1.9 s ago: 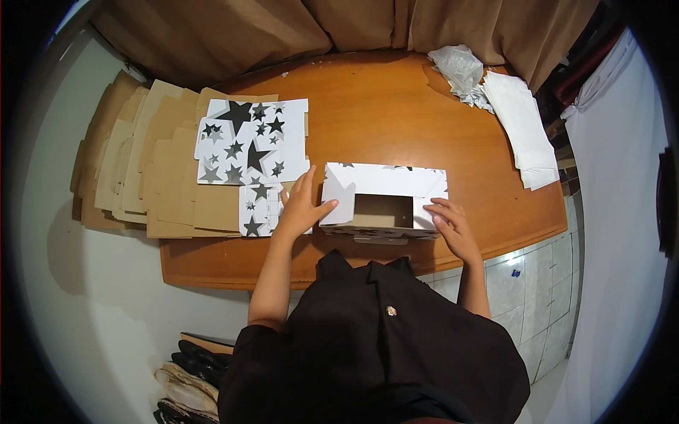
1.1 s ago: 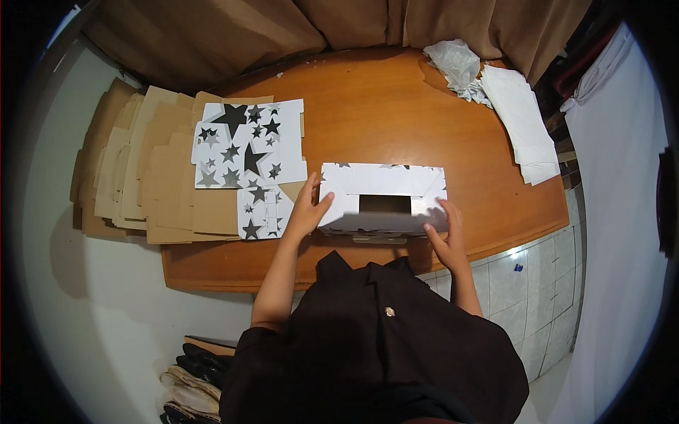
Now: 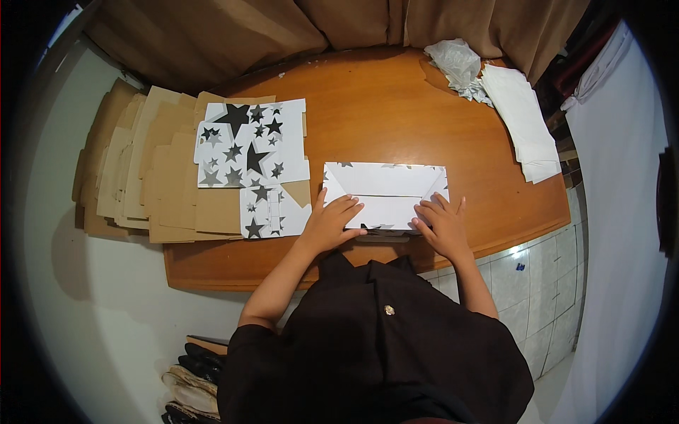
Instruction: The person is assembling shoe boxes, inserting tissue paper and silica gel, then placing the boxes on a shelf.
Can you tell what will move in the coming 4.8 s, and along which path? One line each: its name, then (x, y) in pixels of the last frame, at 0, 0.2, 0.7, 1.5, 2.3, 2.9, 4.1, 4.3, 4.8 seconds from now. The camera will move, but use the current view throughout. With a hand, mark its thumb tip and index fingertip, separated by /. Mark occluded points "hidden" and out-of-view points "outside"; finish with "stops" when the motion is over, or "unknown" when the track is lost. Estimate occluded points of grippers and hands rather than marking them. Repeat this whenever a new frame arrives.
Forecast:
star-patterned shoe box: (385, 198) (384, 197) (390, 183) (429, 182) (429, 178) (433, 173) (421, 159) (423, 160) (427, 157)
left hand: (363, 235)/(359, 207) (338, 215)/(331, 195) (334, 210)/(324, 192) (424, 218)/(443, 202) (412, 226)/(418, 213) (411, 226)/(416, 220) (424, 193)/(423, 180) (430, 190)/(431, 182) (449, 188)/(452, 176)
right hand: (419, 222)/(420, 210) (425, 218)/(429, 200) (409, 218)/(417, 193) (493, 204)/(513, 187) (483, 177)/(504, 163) (463, 229)/(468, 217) (519, 169)/(525, 159) (517, 169)/(522, 161) (520, 176)/(524, 168)

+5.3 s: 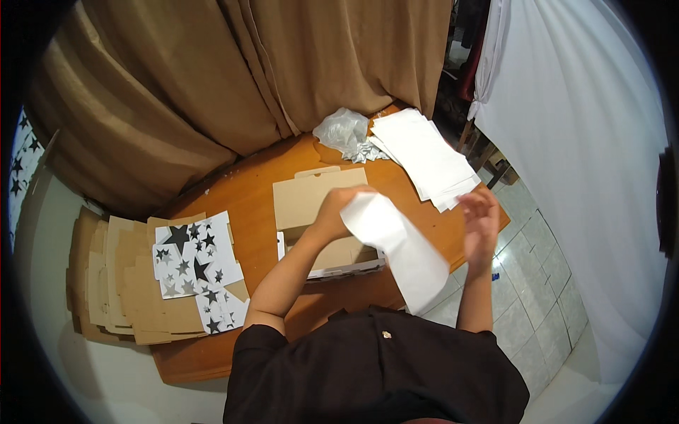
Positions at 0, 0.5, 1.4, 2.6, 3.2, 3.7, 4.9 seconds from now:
white tissue paper sheet: (396, 246) (336, 240) (328, 234) (334, 239) (337, 246) (330, 250) (328, 255)
small silica gel packet: hidden hidden hidden (379, 187) (379, 202) (341, 254) (339, 260)
left hand: (371, 212)/(375, 202) (301, 198)/(301, 208) (342, 263)/(357, 252) (328, 261)/(323, 258) (321, 229)/(326, 214) (320, 264)/(321, 259) (317, 243)/(318, 241)
right hand: (466, 228)/(472, 193) (385, 229)/(389, 233) (372, 218)/(377, 213) (385, 193)/(387, 191) (386, 207)/(387, 205) (348, 245)/(349, 243) (345, 259)/(347, 259)

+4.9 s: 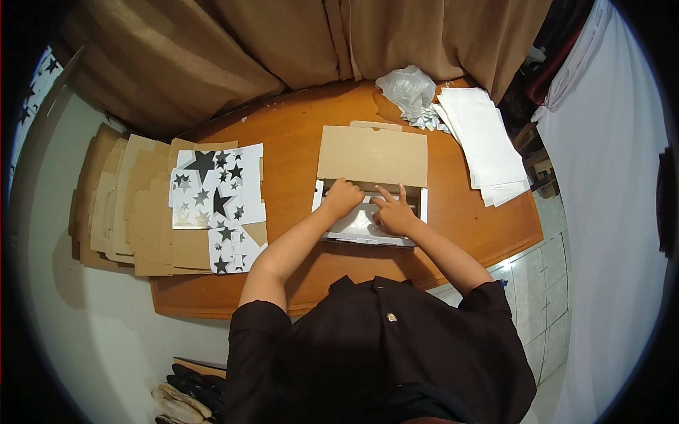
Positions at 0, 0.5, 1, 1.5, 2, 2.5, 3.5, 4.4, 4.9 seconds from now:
star-patterned shoe box: (371, 191) (371, 191) (372, 191) (370, 211) (367, 207) (368, 208) (368, 204) (368, 201) (348, 202)
small silica gel packet: (375, 225) (369, 210) (369, 213) (369, 213) hidden hidden hidden hidden hidden
left hand: (355, 201)/(356, 199) (354, 229)/(354, 225) (352, 250)/(354, 233) (359, 248)/(362, 239) (361, 255)/(363, 250) (342, 235)/(339, 219) (356, 237)/(347, 225) (361, 231)/(356, 221) (319, 222)/(318, 207)
right hand: (380, 225)/(382, 226) (381, 212)/(385, 207) (429, 156)/(444, 154) (417, 194)/(436, 181) (393, 240)/(408, 224) (394, 240)/(407, 224) (384, 239)/(384, 231) (374, 229)/(374, 220) (393, 206)/(397, 198)

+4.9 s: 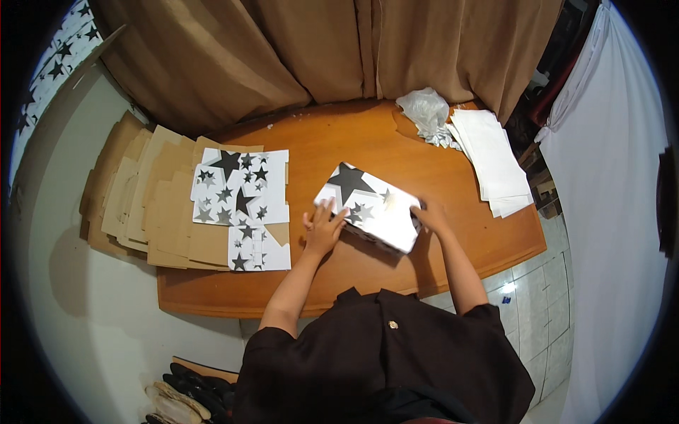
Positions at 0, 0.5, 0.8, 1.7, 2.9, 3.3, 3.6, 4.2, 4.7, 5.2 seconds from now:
star-patterned shoe box: (369, 208) (341, 219) (296, 225) (198, 365) hidden hidden hidden hidden hidden hidden
left hand: (342, 224)/(342, 210) (327, 251)/(315, 232) (299, 285)/(273, 260) (330, 397)/outside unknown
right hand: (411, 211)/(414, 205) (366, 276)/(375, 244) (355, 288)/(363, 246) (310, 333)/(269, 308) unknown

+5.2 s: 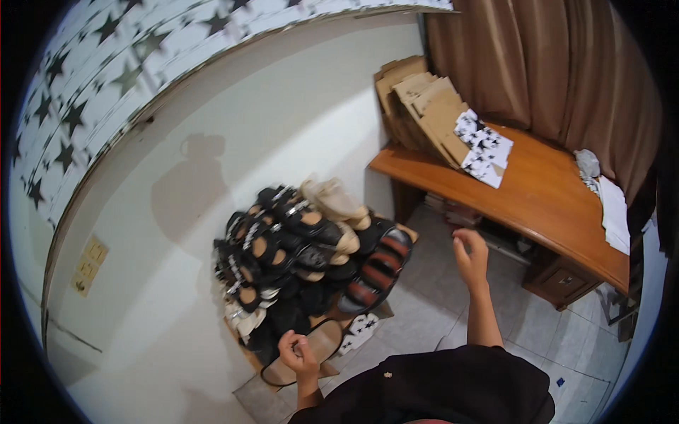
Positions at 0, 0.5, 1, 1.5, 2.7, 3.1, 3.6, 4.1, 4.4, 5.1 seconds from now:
star-patterned shoe box: (483, 146) (483, 146) (483, 146) (492, 129) (507, 114) (503, 140) (500, 169) (502, 179) (507, 188) (515, 159)
left hand: (297, 341)/(287, 332) (436, 262)/(436, 254) (466, 210)/(472, 205) (468, 197)/(477, 193) (437, 135)/(446, 133) (450, 144)/(461, 143) (461, 151)/(468, 154) (470, 154)/(479, 162) (478, 167)/(484, 175) (495, 144)/(496, 135)
right hand: (457, 244)/(458, 236) (504, 240)/(506, 232) (520, 245)/(522, 240) (532, 240)/(542, 236) (565, 182)/(559, 173) (539, 190)/(540, 189) (533, 205)/(529, 207) (544, 200)/(535, 199) (549, 215)/(544, 218) (544, 200)/(561, 199)

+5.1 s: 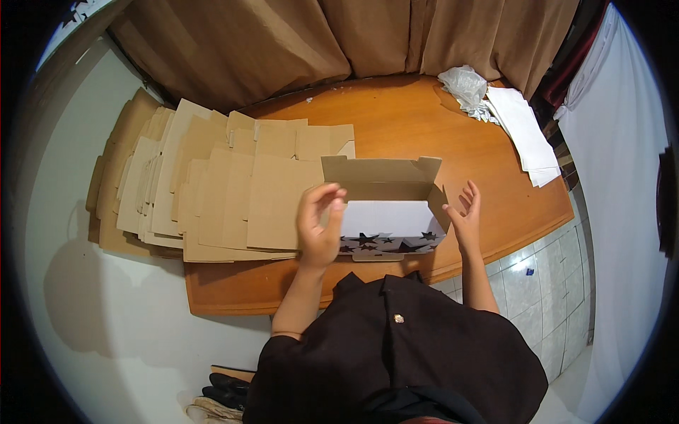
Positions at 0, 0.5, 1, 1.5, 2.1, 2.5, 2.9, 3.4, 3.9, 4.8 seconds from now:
star-patterned shoe box: (385, 210) (382, 213) (382, 213) (378, 227) (374, 224) (378, 225) (382, 223) (382, 223) (382, 225) (399, 187)
left hand: (333, 202)/(323, 181) (363, 245)/(342, 185) (387, 219)/(377, 163) (379, 248)/(371, 227) (298, 212)/(282, 186) (348, 233)/(314, 193) (343, 224)/(318, 196) (369, 255)/(364, 227) (368, 259)/(366, 234) (372, 219)/(359, 197)
right hand: (447, 208)/(468, 183) (461, 218)/(468, 193) (461, 222)/(460, 199) (454, 210)/(441, 203) (426, 223)/(431, 195) (421, 232)/(428, 202) (426, 248)/(428, 216) (416, 242)/(416, 229) (412, 242)/(412, 234) (435, 226)/(435, 213)

